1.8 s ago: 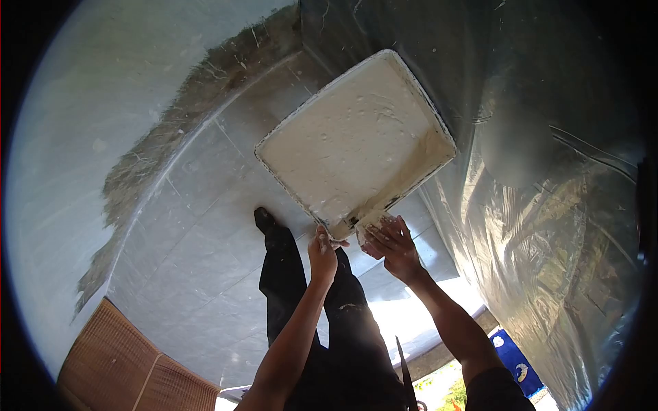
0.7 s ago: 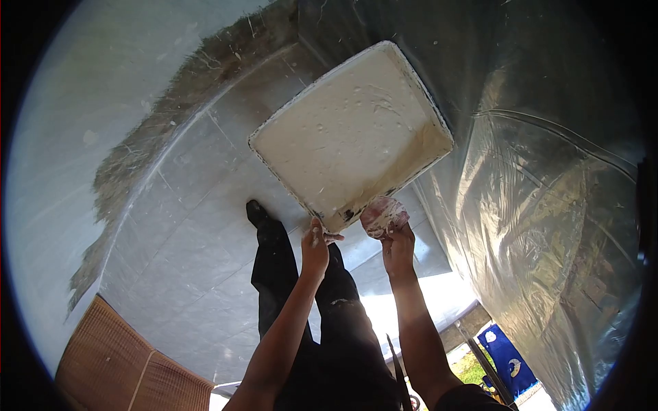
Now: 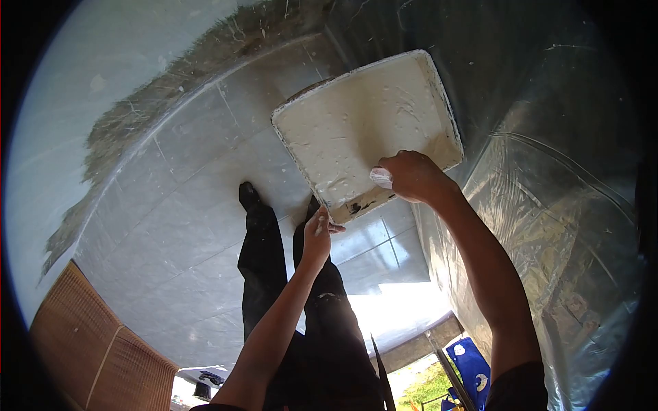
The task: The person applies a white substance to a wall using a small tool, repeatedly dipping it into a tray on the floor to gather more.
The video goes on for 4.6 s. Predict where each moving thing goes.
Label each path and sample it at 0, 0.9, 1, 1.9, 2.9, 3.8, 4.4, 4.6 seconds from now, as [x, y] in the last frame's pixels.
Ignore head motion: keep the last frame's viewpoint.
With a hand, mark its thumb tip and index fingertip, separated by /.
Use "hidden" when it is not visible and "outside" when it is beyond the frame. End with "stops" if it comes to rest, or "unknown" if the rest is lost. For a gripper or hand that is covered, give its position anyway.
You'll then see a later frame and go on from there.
small pink plastic putty scraper: [381, 178] [352, 210] [355, 211] [349, 209] [401, 193] [378, 188] [367, 202] [385, 198]
left hand: [322, 208]/[336, 215] [323, 206]/[336, 207] [323, 207]/[336, 208] [311, 209]/[338, 215] [310, 209]/[332, 214] [312, 207]/[333, 213] [306, 206]/[329, 213] [309, 207]/[319, 214]
right hand: [398, 177]/[384, 169] [367, 207]/[358, 208] [373, 207]/[357, 205] [361, 208]/[347, 207] [410, 201]/[402, 183] [390, 186]/[377, 179] [382, 197]/[367, 196] [391, 200]/[380, 185]

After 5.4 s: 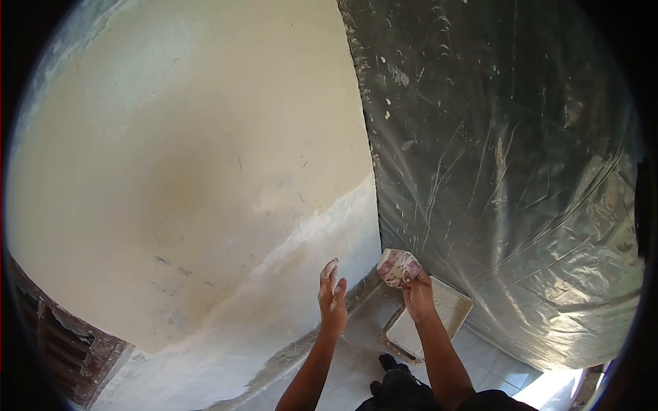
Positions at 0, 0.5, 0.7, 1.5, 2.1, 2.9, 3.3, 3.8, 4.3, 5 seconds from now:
small pink plastic putty scraper: [397, 268] [368, 112] [363, 90] [355, 96] [363, 115] [349, 143] [343, 141] [339, 122] [361, 103] [341, 150]
left hand: [342, 279]/[333, 262] [341, 182]/[337, 149] [336, 164]/[331, 132] [335, 169]/[330, 136] [335, 168]/[328, 138] [338, 168]/[333, 138] [338, 168]/[335, 140] [332, 174]/[326, 146] [333, 173]/[328, 145] [333, 177]/[329, 151]
right hand: [403, 274]/[400, 261] [370, 122]/[372, 108] [365, 103]/[367, 87] [348, 125]/[356, 96] [360, 138]/[366, 112] [349, 161]/[349, 141] [343, 164]/[345, 138] [341, 145]/[344, 120] [357, 124]/[366, 101] [345, 169]/[347, 147]

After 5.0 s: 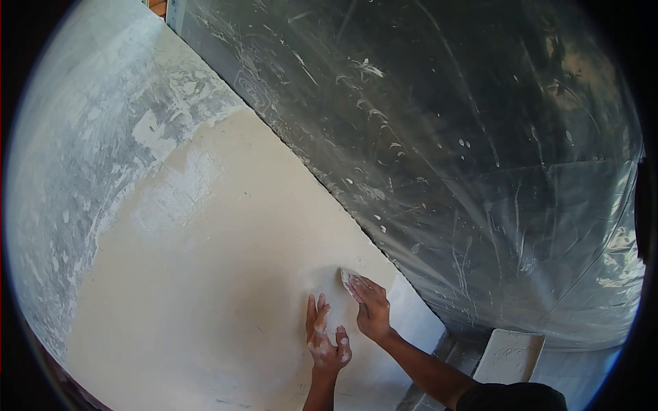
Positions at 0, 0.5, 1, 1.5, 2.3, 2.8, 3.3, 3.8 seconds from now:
small pink plastic putty scraper: [350, 282] [367, 245] [326, 250] [322, 287] [354, 265] [347, 301] [344, 285] [336, 303]
left hand: [340, 326]/[328, 306] [344, 330]/[332, 309] [322, 334]/[306, 314] [316, 338]/[301, 316] [293, 346]/[277, 318] [314, 340]/[301, 316] [314, 341]/[302, 320] [293, 349]/[280, 327]
right hand: [360, 296]/[353, 279] [372, 270]/[369, 247] [336, 275]/[328, 249] [336, 307]/[319, 290] [361, 286]/[353, 267] [360, 316]/[350, 300] [357, 302]/[348, 288] [356, 322]/[342, 309]

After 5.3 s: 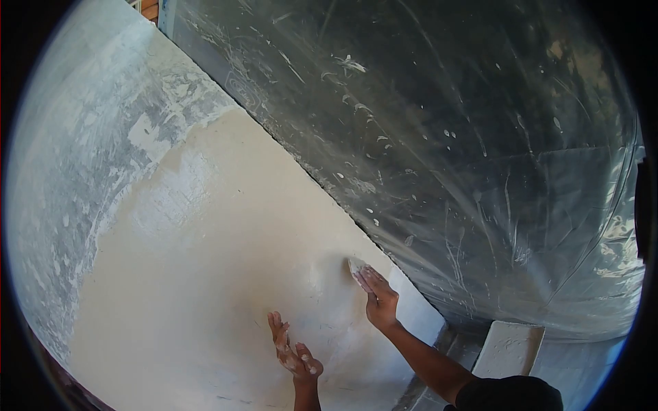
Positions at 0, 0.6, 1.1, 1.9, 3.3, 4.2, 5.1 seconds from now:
small pink plastic putty scraper: [359, 272] [408, 357] outside [529, 403] [514, 395] [517, 385] [519, 382]
left hand: [299, 344]/[285, 323] [359, 395]/[355, 380] outside [501, 405]/[506, 403] outside/[504, 402] stops
right hand: [365, 290]/[357, 275] [413, 359]/[408, 352] outside/[491, 406] [533, 404]/[527, 402] [519, 388]/[516, 395] [521, 378]/[517, 385] [522, 374]/[518, 380]

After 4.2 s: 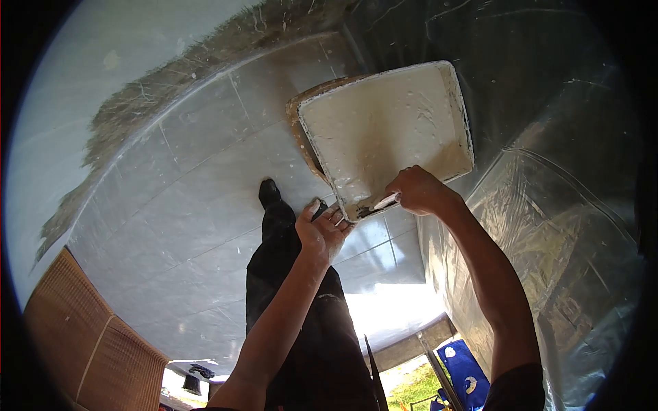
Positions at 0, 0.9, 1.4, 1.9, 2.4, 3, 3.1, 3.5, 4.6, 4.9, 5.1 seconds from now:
small pink plastic putty scraper: [387, 200] [390, 198] [422, 201] [554, 235] hidden hidden hidden hidden hidden hidden hidden
left hand: [314, 201]/[342, 203] [315, 199]/[342, 201] [290, 195]/[300, 186] unknown
right hand: [404, 198]/[385, 199] [407, 193]/[390, 193] [433, 207]/[424, 186] [555, 285]/[559, 192] unknown

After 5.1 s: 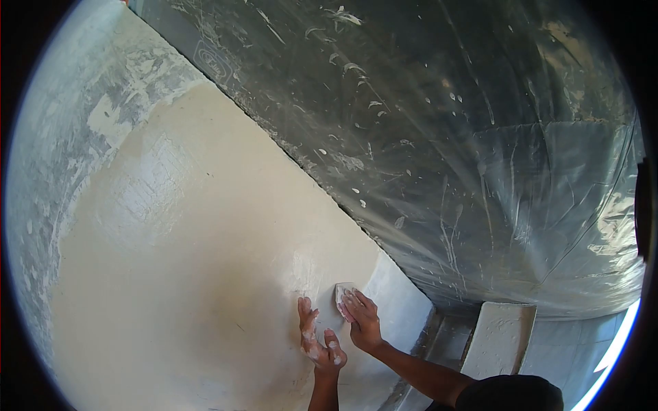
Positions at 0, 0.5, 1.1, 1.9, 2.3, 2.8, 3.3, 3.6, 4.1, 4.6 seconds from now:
small pink plastic putty scraper: [344, 299] [361, 281] [365, 251] [353, 270] [336, 336] [323, 367] [314, 367] [374, 264] [372, 276] [366, 281]
left hand: [329, 331]/[315, 312] [333, 324]/[322, 305] [326, 330]/[314, 311] [313, 336]/[300, 317] [307, 342]/[294, 322] [290, 370]/[277, 350] [277, 374]/[263, 357] [297, 366]/[286, 348] [322, 348]/[315, 330] [323, 351]/[315, 332]
right hand: [355, 313]/[345, 296] [369, 294]/[363, 278] [368, 271]/[364, 252] [361, 286]/[354, 270] [353, 347]/[341, 341] [334, 376]/[319, 371] [327, 377]/[312, 372] [376, 277]/[372, 261] [378, 291]/[373, 276] [373, 296]/[368, 281]

